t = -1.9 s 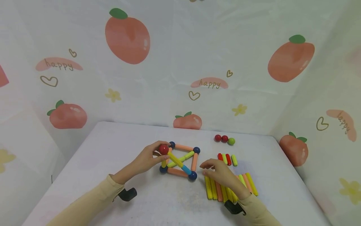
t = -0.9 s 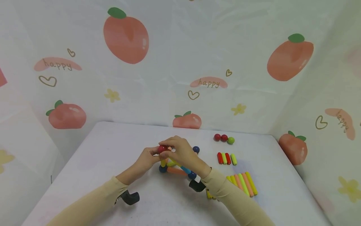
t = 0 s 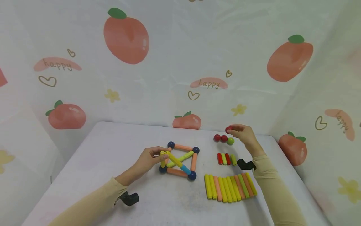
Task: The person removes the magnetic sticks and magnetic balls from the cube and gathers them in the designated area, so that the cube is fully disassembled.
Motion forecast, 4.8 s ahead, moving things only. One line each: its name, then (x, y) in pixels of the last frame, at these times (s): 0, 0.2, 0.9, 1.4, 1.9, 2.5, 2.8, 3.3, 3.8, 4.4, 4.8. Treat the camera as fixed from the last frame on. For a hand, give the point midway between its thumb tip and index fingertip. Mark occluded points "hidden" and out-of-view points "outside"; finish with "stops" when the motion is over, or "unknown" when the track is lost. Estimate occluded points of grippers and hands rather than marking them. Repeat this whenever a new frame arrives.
red magnetic ball: (228, 130) (239, 136) (237, 143) stops
long yellow magnetic stick: (174, 159) (174, 159) (174, 159) (174, 159) (174, 159) (174, 159) (174, 159) (174, 159) (173, 158) (177, 156) (192, 158)
right hand: (226, 129) (238, 136) (237, 143) (237, 142) (240, 151) (234, 161) (225, 154) (180, 160) (172, 163) (175, 163) (186, 155)

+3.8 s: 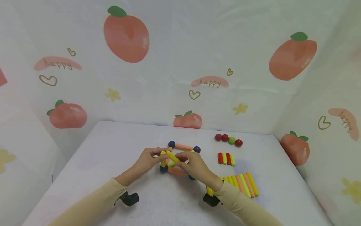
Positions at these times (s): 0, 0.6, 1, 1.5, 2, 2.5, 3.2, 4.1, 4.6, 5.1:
long yellow magnetic stick: (173, 158) (177, 156) (192, 158) (203, 181) (204, 185) stops
short blue magnetic stick: (186, 169) (186, 169) (186, 169) (186, 169) (186, 169) (186, 169) (181, 197) (233, 158) (238, 159) (238, 161)
right hand: (172, 162) (175, 162) (187, 155) (198, 173) (198, 176) (197, 176) (176, 199) (230, 154) (238, 156) (238, 157)

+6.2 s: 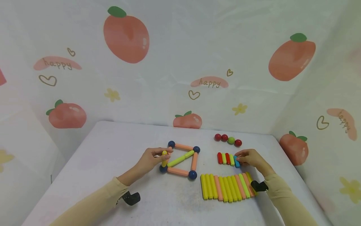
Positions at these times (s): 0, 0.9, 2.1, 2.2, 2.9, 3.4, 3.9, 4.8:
long yellow magnetic stick: (164, 159) (164, 159) (168, 162) (168, 162) (170, 163) (184, 158) (200, 173) (199, 181)
dark blue magnetic ball: (192, 175) (192, 175) (193, 168) stops
left hand: (170, 155) (166, 144) (164, 147) (163, 147) (161, 148) (161, 148) (162, 149) (168, 176)
right hand: (235, 159) (192, 159) (162, 167) (163, 168) (164, 167) (178, 162) (197, 167) (195, 176)

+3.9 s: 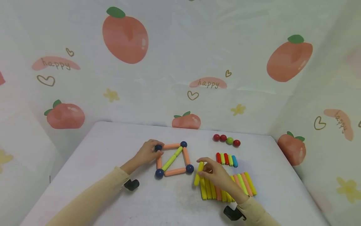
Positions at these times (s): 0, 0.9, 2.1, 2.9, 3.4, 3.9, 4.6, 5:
long yellow magnetic stick: (199, 173) (198, 181) (198, 186) stops
dark blue magnetic ball: (190, 169) (190, 169) (189, 169) (189, 168) (196, 161) (213, 138) (210, 134) (210, 135)
left hand: (161, 150) (167, 177) (163, 174) stops
right hand: (196, 168) (194, 176) (186, 171) (185, 171) (192, 162) (211, 138) (209, 133) (208, 135)

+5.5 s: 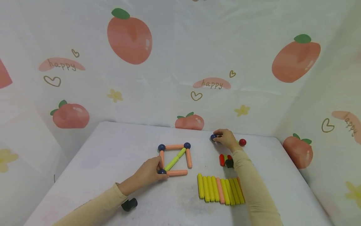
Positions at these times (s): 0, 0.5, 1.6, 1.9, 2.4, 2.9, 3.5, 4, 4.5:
dark blue magnetic ball: (162, 173) (162, 172) (162, 172) (162, 172) (163, 175) (165, 176) (169, 179) (172, 179) (178, 179)
long peach magnetic stick: (177, 173) (177, 173) (177, 173) (172, 173) (171, 175) (173, 175) (177, 172) (189, 176) (194, 180)
magnetic stick and ball frame: (175, 159) (175, 160) (175, 160) (175, 160) (175, 160) (173, 159) (168, 158) (166, 160) (166, 162)
left hand: (163, 175) (163, 175) (163, 175) (163, 175) (161, 147) (158, 151) (150, 158) (149, 162) (150, 169)
right hand: (212, 137) (209, 133) (184, 156) (171, 173) (167, 175) (169, 176) (172, 175) (180, 166) (189, 170)

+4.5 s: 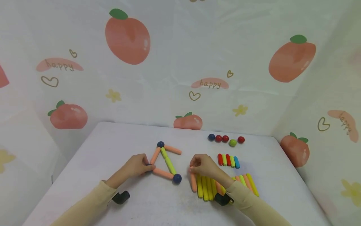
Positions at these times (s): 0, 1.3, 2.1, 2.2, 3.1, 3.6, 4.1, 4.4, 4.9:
dark blue magnetic ball: (177, 179) (181, 179) (181, 178) (181, 178) (182, 177) (183, 177) (182, 176) (186, 172) (203, 149)
long peach magnetic stick: (193, 180) (194, 190) stops
left hand: (148, 169) (153, 150) (157, 148) (157, 148) (157, 148) (155, 151) (159, 177) (159, 179) (158, 180)
right hand: (188, 169) (178, 178) (176, 181) (176, 181) (176, 181) (177, 181) (177, 181) (179, 176) (199, 150)

